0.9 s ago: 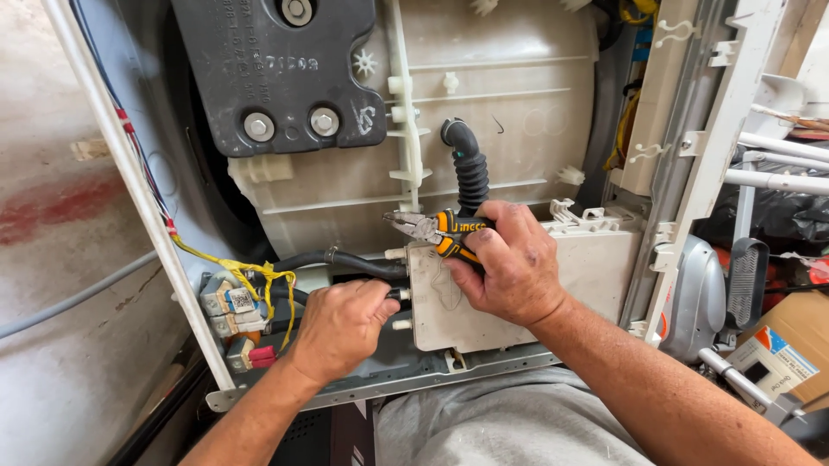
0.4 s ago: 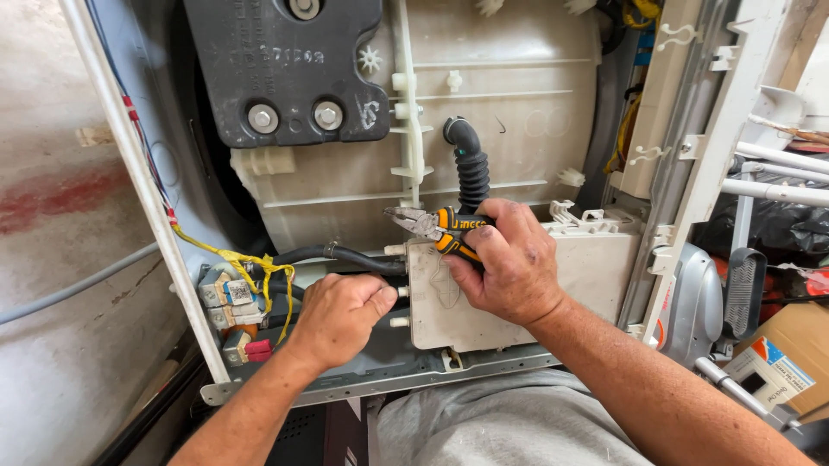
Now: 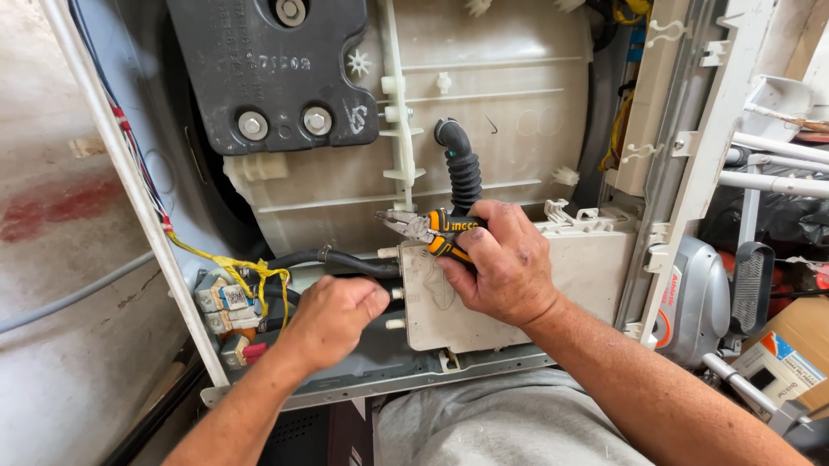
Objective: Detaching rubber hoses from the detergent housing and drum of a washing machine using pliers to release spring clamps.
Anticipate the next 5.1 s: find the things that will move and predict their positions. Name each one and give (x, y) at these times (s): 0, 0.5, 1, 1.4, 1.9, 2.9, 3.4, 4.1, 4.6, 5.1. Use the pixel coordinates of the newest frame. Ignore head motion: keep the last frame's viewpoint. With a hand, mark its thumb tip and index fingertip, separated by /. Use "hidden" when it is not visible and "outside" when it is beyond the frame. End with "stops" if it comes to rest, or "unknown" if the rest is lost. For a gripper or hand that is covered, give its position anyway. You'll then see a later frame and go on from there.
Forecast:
short black rubber hose: (381, 294) (382, 295) (382, 295) (380, 296) (359, 343) (376, 308) stops
curved black rubber hose with spring clamp: (338, 259) (338, 259) (338, 259) (338, 259) (338, 259) (338, 259) (326, 258) (334, 267) (326, 274) (325, 263)
left hand: (385, 298)/(374, 322) (385, 299)/(374, 311) (389, 304)/(360, 316) (382, 302)/(354, 321) (365, 355)/(358, 344) (363, 298)/(368, 273) (400, 280)/(371, 249) (383, 254)/(373, 278) (389, 253)/(371, 289) (401, 282)/(367, 278)

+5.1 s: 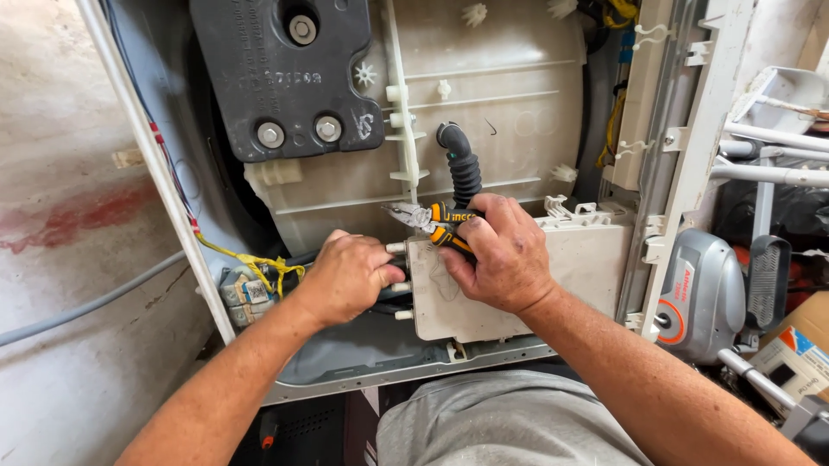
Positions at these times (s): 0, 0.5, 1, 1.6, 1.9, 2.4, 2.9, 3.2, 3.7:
left hand: (410, 277)/(378, 274) (407, 271)/(373, 273) (401, 275)/(369, 274) (401, 257)/(376, 294) (392, 273)/(364, 276) (398, 272)/(362, 286) (396, 265)/(363, 290) (392, 276)/(356, 286) (390, 270)/(345, 288)

